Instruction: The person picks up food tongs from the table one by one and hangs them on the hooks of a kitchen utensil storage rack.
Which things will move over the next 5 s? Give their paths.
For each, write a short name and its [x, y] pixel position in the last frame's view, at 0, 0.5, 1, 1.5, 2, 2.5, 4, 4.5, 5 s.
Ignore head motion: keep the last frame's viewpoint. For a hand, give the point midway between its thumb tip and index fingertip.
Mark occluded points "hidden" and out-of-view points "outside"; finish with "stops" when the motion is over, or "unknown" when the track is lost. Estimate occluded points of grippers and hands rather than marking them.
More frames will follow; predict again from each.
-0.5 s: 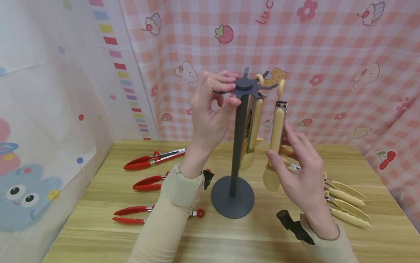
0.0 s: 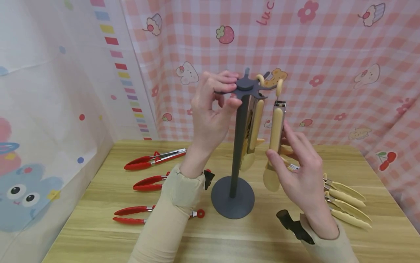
yellow and steel food tongs: [276, 137] [274, 138] [272, 138] [271, 139] [268, 141] [266, 141] [262, 139] [259, 139] [258, 139]
right hand: [271, 135] [269, 136] [267, 136] [265, 137] [261, 141] [260, 144] [257, 142] [255, 140] [254, 140]

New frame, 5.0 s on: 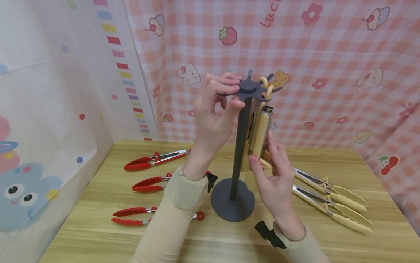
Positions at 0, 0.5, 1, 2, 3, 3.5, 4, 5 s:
right hand: [256, 142] [255, 142] [253, 144] [253, 144] [267, 147] [277, 154] [281, 161] [286, 170]

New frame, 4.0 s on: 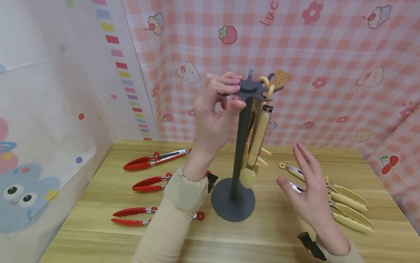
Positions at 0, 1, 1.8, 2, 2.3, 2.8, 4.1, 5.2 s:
yellow and steel food tongs: [337, 213] [337, 213] [337, 213] [337, 213] [319, 201] [322, 204] [323, 204] [305, 182]
right hand: [282, 161] [287, 169] [292, 182] [295, 185] [296, 187] [298, 189] [300, 192] [295, 172]

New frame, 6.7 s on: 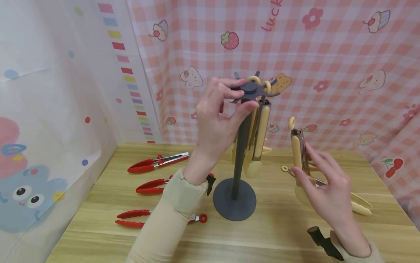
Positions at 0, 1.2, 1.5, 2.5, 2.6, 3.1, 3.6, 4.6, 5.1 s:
yellow and steel food tongs: [300, 162] [297, 155] [295, 154] [294, 146] [293, 145] [293, 142] [291, 140] [289, 140] [287, 140]
right hand: [293, 155] [289, 150] [288, 148] [287, 140] [287, 140] [286, 137] [286, 135] [282, 136] [281, 136]

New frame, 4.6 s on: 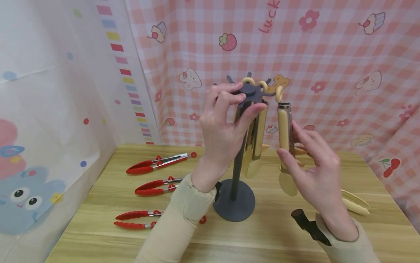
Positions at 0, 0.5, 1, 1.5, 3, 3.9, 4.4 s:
yellow and steel food tongs: [286, 140] [285, 140] [282, 141] [281, 142] [268, 146] [264, 145] [263, 144]
right hand: [280, 137] [279, 137] [277, 138] [275, 139] [262, 148] [261, 147] [258, 145]

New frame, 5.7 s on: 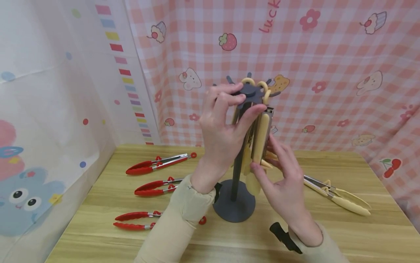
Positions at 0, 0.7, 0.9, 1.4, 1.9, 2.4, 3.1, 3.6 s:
right hand: [257, 149] [254, 149] [253, 149] [254, 150] [258, 152] [268, 156] [290, 156] [295, 158]

